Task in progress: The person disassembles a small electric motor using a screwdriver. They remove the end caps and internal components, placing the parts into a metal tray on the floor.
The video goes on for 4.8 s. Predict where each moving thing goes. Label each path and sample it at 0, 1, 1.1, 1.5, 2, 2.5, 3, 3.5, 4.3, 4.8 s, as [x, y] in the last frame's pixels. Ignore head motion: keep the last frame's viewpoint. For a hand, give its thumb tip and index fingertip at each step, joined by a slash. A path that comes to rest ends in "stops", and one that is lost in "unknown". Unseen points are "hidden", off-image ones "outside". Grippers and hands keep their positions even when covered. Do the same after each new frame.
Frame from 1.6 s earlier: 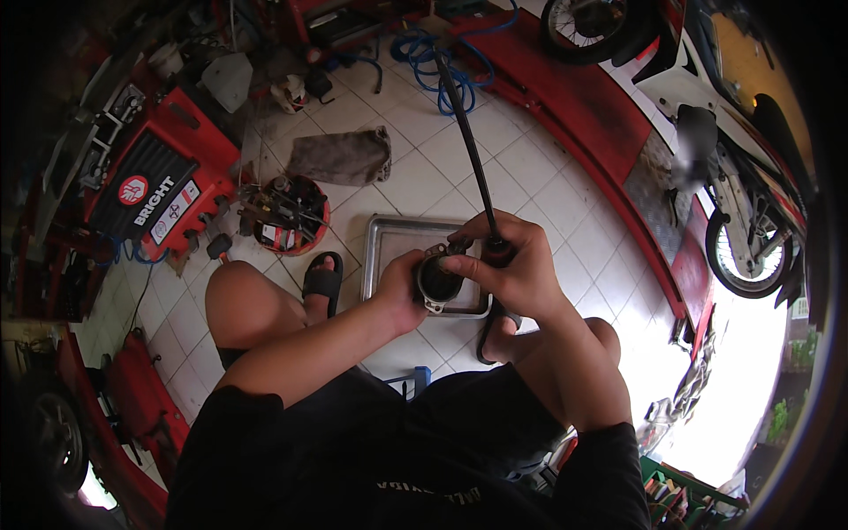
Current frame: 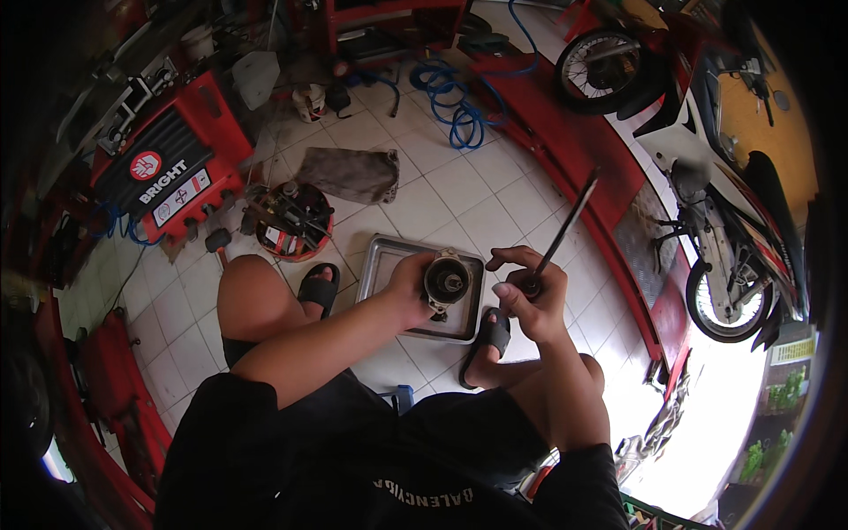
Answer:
long screwdriver with dark red handle: [554, 246] [471, 258] [453, 259] [426, 315] [455, 310] [457, 320] [454, 313] [450, 321] [519, 229] [501, 224]
cylindrical motor body with shaft: [447, 281] [386, 205] [375, 204] [335, 193] [323, 191] [344, 195] [365, 206] [382, 224] [401, 228] [396, 240]
metal motor end cap: [439, 315] [439, 315] [439, 315] [439, 315] [439, 315] [438, 317] [436, 306] [430, 314] [505, 217] [475, 234]
left hand: [438, 252]/[453, 257] [374, 201]/[392, 195] [365, 197]/[385, 192] [336, 180]/[360, 182] [322, 176]/[345, 184] [338, 184]/[362, 186] [358, 195]/[379, 196] [365, 209]/[384, 215] [384, 212]/[402, 214] [377, 221]/[396, 225]
right hand: [496, 288]/[497, 260] [444, 269]/[444, 277] [430, 267]/[431, 274] [410, 320]/[419, 326] [438, 320]/[450, 321] [439, 314]/[445, 327] [437, 307]/[441, 315] [432, 317]/[436, 324] [535, 217]/[514, 217] [511, 231]/[481, 217]

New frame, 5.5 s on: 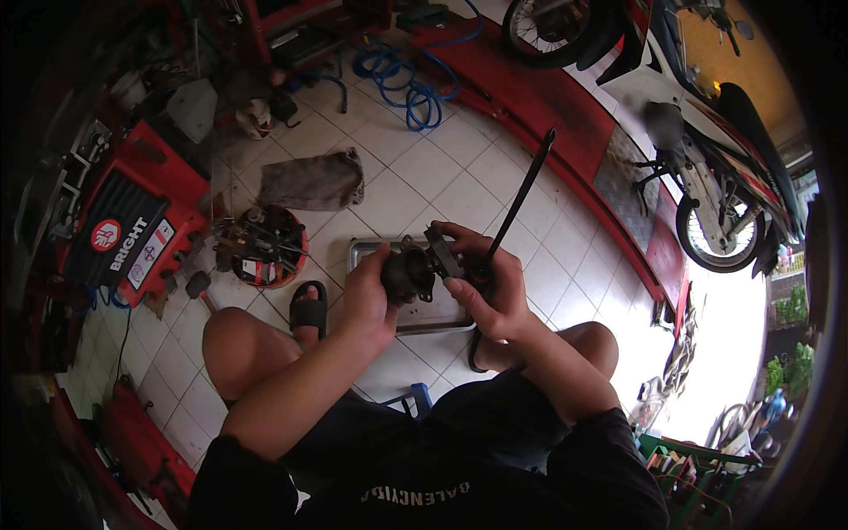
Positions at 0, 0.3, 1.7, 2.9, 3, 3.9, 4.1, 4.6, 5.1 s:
long screwdriver with dark red handle: [509, 220] [481, 286] [501, 320] [534, 301] [513, 310] [431, 365] [447, 377] [452, 371] [458, 367]
cylindrical motor body with shaft: [407, 274] [408, 274] [410, 264] [416, 271] [413, 271] [401, 291] stops
metal motor end cap: [443, 254] [441, 258] [450, 255] [449, 276] [446, 273] [422, 299] stops
left hand: [380, 246]/[397, 249] [378, 246]/[394, 253] [381, 236]/[395, 243] [394, 238]/[410, 243] [396, 240]/[411, 244] [396, 249]/[416, 255] [401, 250]/[416, 259] [394, 249]/[406, 258] [388, 249]/[401, 257]
right hand: [450, 284]/[455, 245] [444, 292]/[449, 255] [446, 283]/[457, 254] [455, 293]/[467, 260] [452, 295]/[464, 262] [435, 325]/[439, 302] [450, 329]/[444, 305] [444, 321]/[441, 301] [443, 318]/[437, 297]

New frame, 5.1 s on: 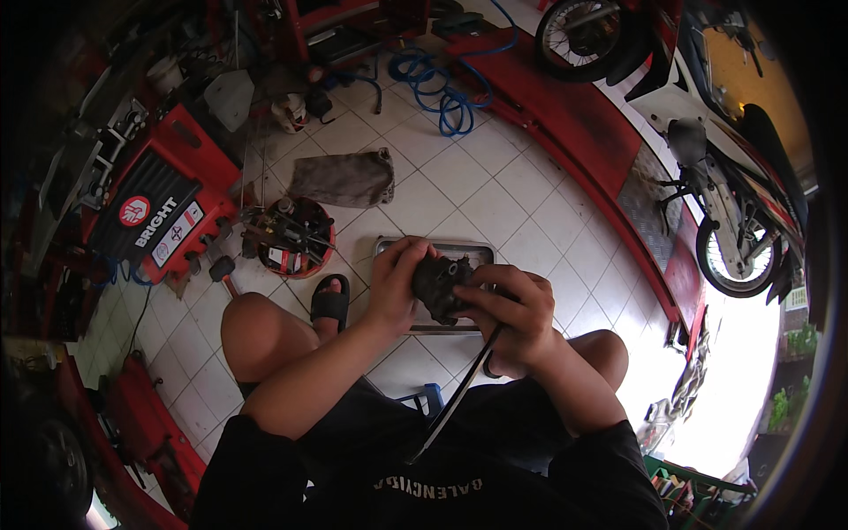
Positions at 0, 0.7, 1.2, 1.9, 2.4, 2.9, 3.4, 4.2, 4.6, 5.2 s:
long screwdriver with dark red handle: [477, 360] [486, 365] [480, 355] [481, 359] [480, 360] [507, 366] [501, 233] [480, 241] [511, 235] [521, 239]
cylindrical motor body with shaft: [429, 282] [432, 284] [431, 282] [431, 281] [431, 282] [431, 281] [392, 257] [411, 284] [417, 288] [427, 293]
metal motor end cap: [447, 288] [448, 289] [449, 286] [449, 285] [448, 286] [451, 285] [390, 244] [422, 283] [432, 289] [443, 294]
left hand: [418, 243]/[429, 253] [422, 243]/[433, 254] [424, 243]/[434, 253] [425, 242]/[436, 255] [425, 243]/[435, 256] [421, 242]/[437, 247] [385, 221]/[408, 222] [405, 224]/[420, 246] [414, 224]/[430, 249] [430, 239]/[454, 256]
right hand: [466, 312]/[463, 291] [466, 313]/[465, 289] [462, 309]/[463, 286] [465, 314]/[464, 290] [465, 314]/[464, 290] [467, 311]/[481, 266] [469, 258]/[465, 250] [441, 322]/[449, 308] [467, 304]/[469, 279] [466, 296]/[475, 287]

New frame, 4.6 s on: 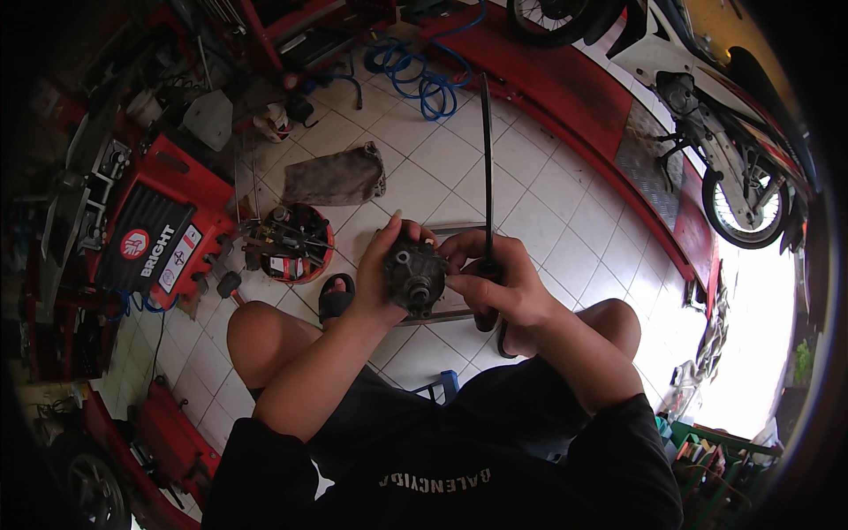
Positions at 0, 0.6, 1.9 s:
long screwdriver with dark red handle: [489, 212] [503, 215] [491, 290]
cylindrical motor body with shaft: [403, 278] [416, 282] [401, 235]
metal motor end cap: [416, 278] [430, 282] [381, 268]
left hand: [392, 215]/[411, 238] [411, 227]/[439, 241] [364, 218]/[407, 214]
right hand: [450, 290]/[452, 263] [452, 281]/[461, 271] [477, 258]/[492, 222]

